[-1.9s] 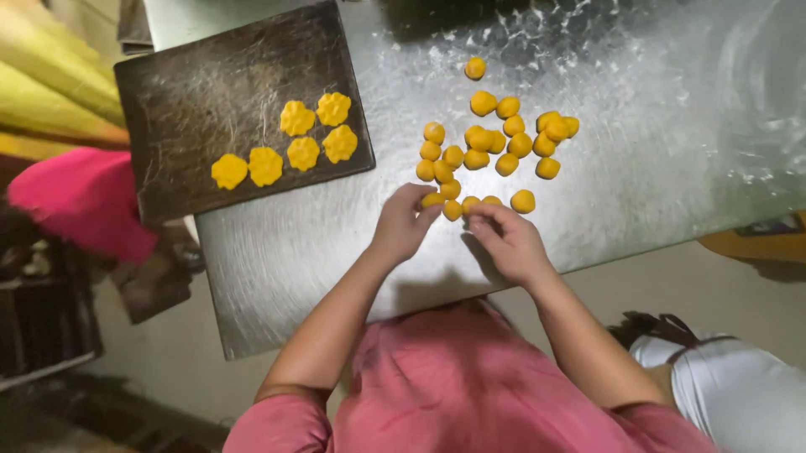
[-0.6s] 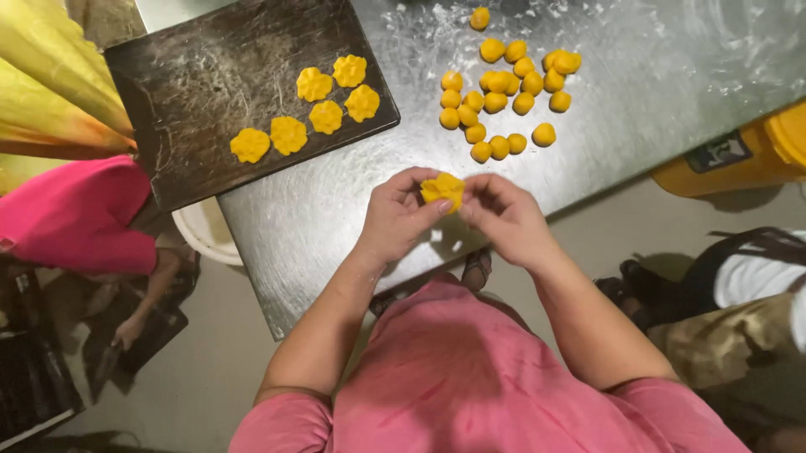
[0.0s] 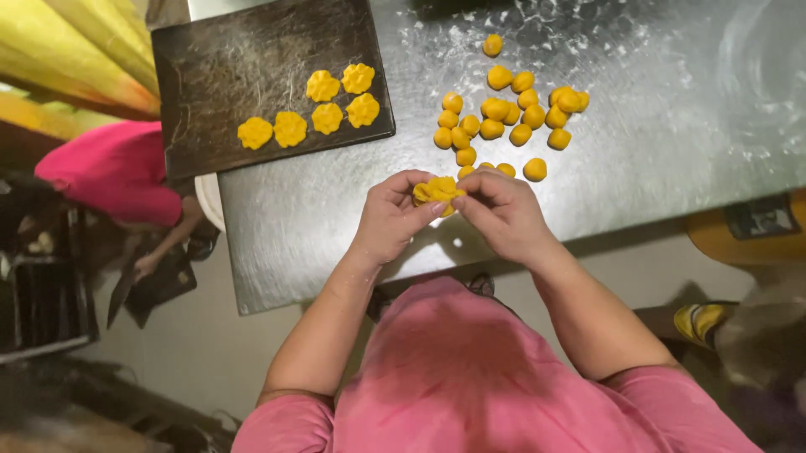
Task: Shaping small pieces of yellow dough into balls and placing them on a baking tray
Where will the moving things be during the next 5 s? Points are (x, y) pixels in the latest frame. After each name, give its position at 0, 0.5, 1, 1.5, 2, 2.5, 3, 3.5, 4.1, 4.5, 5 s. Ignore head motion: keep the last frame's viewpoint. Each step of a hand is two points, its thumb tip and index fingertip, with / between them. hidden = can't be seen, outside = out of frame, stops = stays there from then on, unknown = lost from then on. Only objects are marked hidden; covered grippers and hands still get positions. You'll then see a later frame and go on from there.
yellow dough piece: (437, 193) (462, 174) (412, 159) (283, 89) stops
yellow dough piece: (461, 137) (461, 137) (461, 137) (461, 137) (459, 137) (474, 185) (426, 189) (393, 198) (440, 200) (465, 201) (430, 201)
left hand: (446, 208)/(436, 180) (475, 191)/(455, 163) (420, 173)/(402, 151) (286, 95)/(275, 70) (449, 144)/(465, 124) (481, 194)/(474, 173) (428, 203)/(424, 180) (390, 214)/(391, 189) (449, 218)/(442, 187) (473, 217)/(459, 185) (440, 215)/(423, 186)
right hand: (457, 200)/(454, 190) (489, 188)/(482, 172) (423, 176)/(423, 163) (401, 202)/(403, 181) (494, 204)/(494, 185) (482, 192)/(478, 176) (440, 192)/(433, 182) (402, 215)/(405, 204) (460, 213)/(455, 200) (483, 214)/(477, 201) (448, 202)/(445, 201)

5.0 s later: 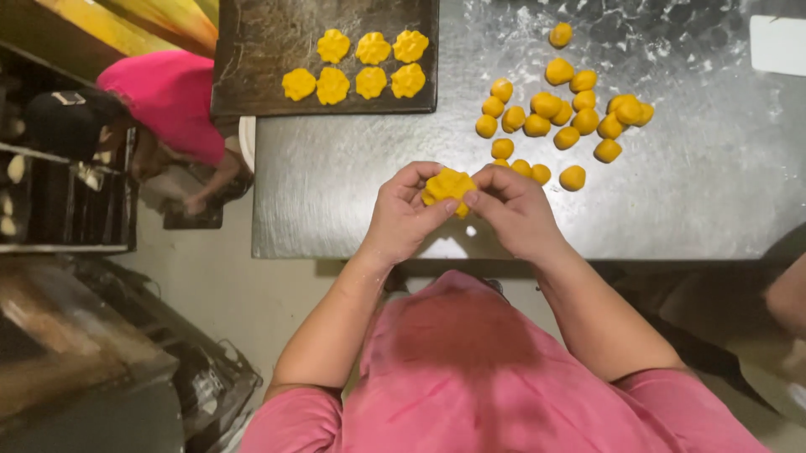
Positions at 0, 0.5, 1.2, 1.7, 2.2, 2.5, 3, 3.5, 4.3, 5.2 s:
yellow dough piece: (448, 189) (315, 121) (268, 88) stops
yellow dough piece: (500, 165) (500, 165) (500, 165) (490, 195) (470, 212) (420, 232) (381, 257) (410, 229) (401, 190) (232, 89)
left hand: (456, 206)/(446, 173) (319, 133)/(308, 111) (447, 161)/(454, 145) (494, 206)/(490, 186) (475, 222)/(471, 200) (421, 244)/(425, 222) (382, 270)/(384, 243) (415, 243)/(417, 213) (413, 204)/(398, 175) (231, 87)/(212, 62)
right hand: (467, 194)/(464, 192) (345, 159)/(350, 129) (506, 215)/(513, 200) (516, 214)/(515, 197) (486, 220)/(479, 211) (434, 241)/(429, 238) (385, 276)/(389, 263) (428, 237)/(429, 235) (417, 191)/(414, 189) (384, 201)/(391, 182)

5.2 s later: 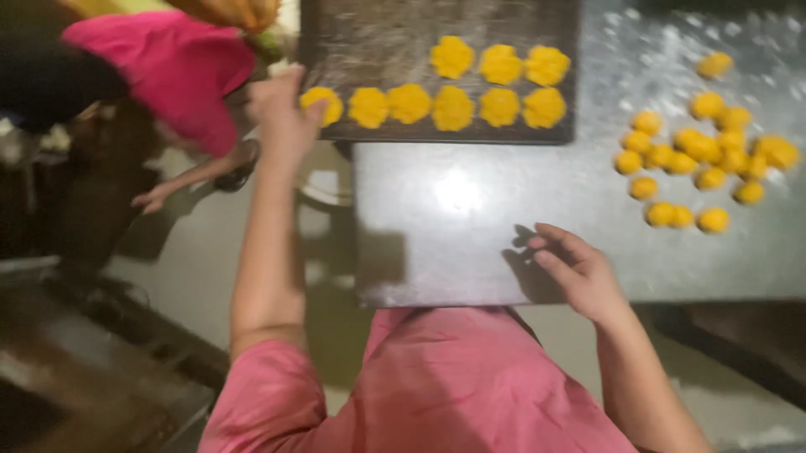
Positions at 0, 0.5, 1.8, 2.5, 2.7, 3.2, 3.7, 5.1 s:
yellow dough piece: (644, 187) (648, 181) (605, 307) (594, 302) (621, 303) (657, 308) (661, 297) (424, 66)
left hand: (322, 104)/(302, 73) (626, 196)/(653, 183) (601, 319)/(598, 294) (595, 322)/(592, 288) (616, 312)/(614, 288) (652, 314)/(646, 287) (649, 305)/(638, 272) (428, 82)/(419, 57)
right hand: (540, 255)/(538, 229) (668, 293)/(671, 270) (619, 321)/(616, 317) (604, 324)/(607, 312) (651, 314)/(643, 304) (685, 311)/(679, 306) (704, 306)/(688, 297) (472, 189)/(486, 152)

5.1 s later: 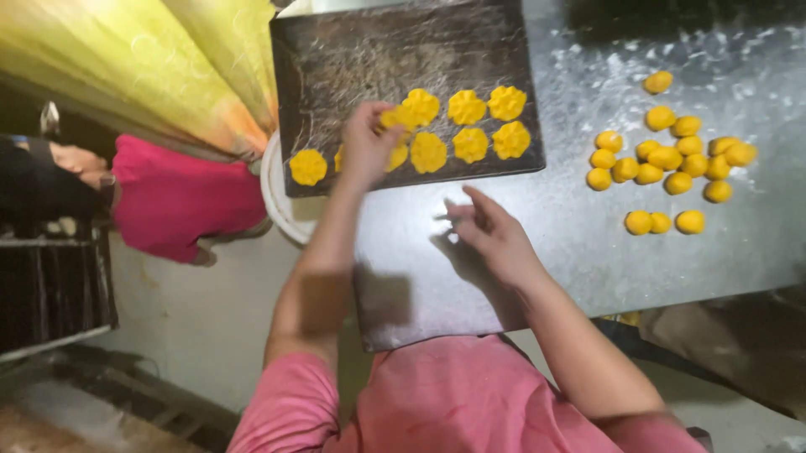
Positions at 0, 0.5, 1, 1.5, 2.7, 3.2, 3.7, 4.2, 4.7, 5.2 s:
yellow dough piece: (639, 223) (641, 214) (610, 218) (605, 253) (598, 266) (563, 259) (474, 236) (383, 197) (350, 114) (354, 120)
yellow dough piece: (659, 223) (659, 223) (659, 223) (659, 223) (659, 223) (659, 223) (659, 223) (659, 223) (659, 223) (630, 225)
left hand: (401, 133)/(390, 112) (483, 159)/(470, 127) (622, 233)/(609, 202) (620, 267)/(622, 237) (609, 286)/(601, 255) (575, 276)/(555, 253) (481, 252)/(466, 228) (385, 211)/(371, 191) (358, 117)/(349, 90) (652, 237)/(630, 215)
right hand: (454, 226)/(462, 189) (632, 231)/(657, 207) (629, 238)/(631, 214) (623, 257)/(617, 247) (626, 285)/(616, 275) (604, 284)/(593, 267) (496, 255)/(495, 247) (396, 215)/(397, 202) (593, 240)/(599, 231) (639, 239)/(646, 224)

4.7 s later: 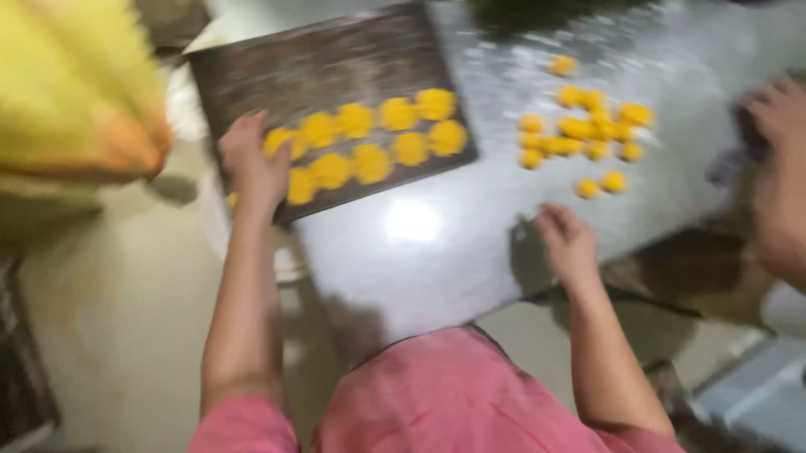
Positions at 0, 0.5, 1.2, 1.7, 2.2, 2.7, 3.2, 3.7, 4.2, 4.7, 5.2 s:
yellow dough piece: (586, 189) (567, 199) (581, 238) (533, 298) (520, 320) (554, 273) (563, 253) (463, 223) (240, 156) (233, 160) (233, 160)
yellow dough piece: (531, 141) (531, 141) (531, 141) (531, 141) (531, 141) (531, 141) (531, 141) (531, 141) (531, 141) (532, 138) (594, 209)
left hand: (292, 145)/(276, 119) (587, 207)/(565, 190) (603, 249)/(595, 223) (542, 315)/(534, 286) (526, 336)/(518, 310) (561, 288)/(544, 260) (563, 262)/(545, 240) (460, 227)/(442, 210) (245, 158)/(220, 142) (541, 159)/(525, 158) (602, 217)/(591, 199)
right hand: (538, 219)/(541, 210) (576, 210)/(579, 196) (599, 238)/(593, 238) (562, 316)/(552, 310) (544, 344)/(537, 324) (577, 289)/(571, 280) (585, 254)/(580, 249) (488, 235)/(482, 216) (505, 257)/(501, 230) (585, 223)/(579, 203) (610, 222)/(603, 209)

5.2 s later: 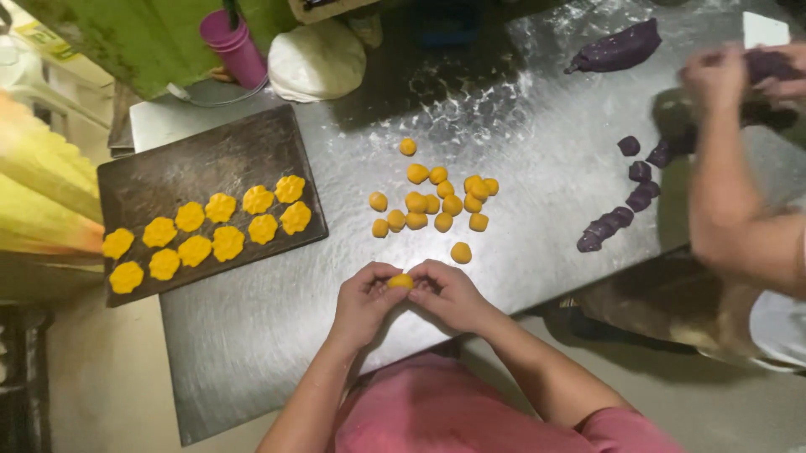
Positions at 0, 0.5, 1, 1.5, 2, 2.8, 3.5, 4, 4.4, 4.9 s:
yellow dough piece: (401, 282) (368, 318) (298, 434) (312, 416) (350, 337) (294, 217) (282, 159) stops
yellow dough piece: (378, 201) (378, 201) (378, 201) (378, 201) (378, 201) (378, 201) (376, 200) (397, 254) (374, 274) (333, 320)
left hand: (405, 291)/(399, 272) (377, 327)/(370, 304) (304, 448)/(299, 418) (318, 430)/(313, 399) (358, 347)/(344, 322) (295, 226)/(282, 213) (381, 201)/(374, 191) (403, 264)/(394, 236) (373, 275)/(373, 252) (344, 333)/(346, 306)
right hand: (408, 295)/(406, 282) (391, 327)/(383, 307) outside/(309, 440) (330, 422)/(328, 409) (374, 342)/(366, 334) (316, 247)/(320, 227) (432, 266)/(432, 254) (406, 264)/(408, 247) (388, 281)/(386, 272) (350, 326)/(350, 326)

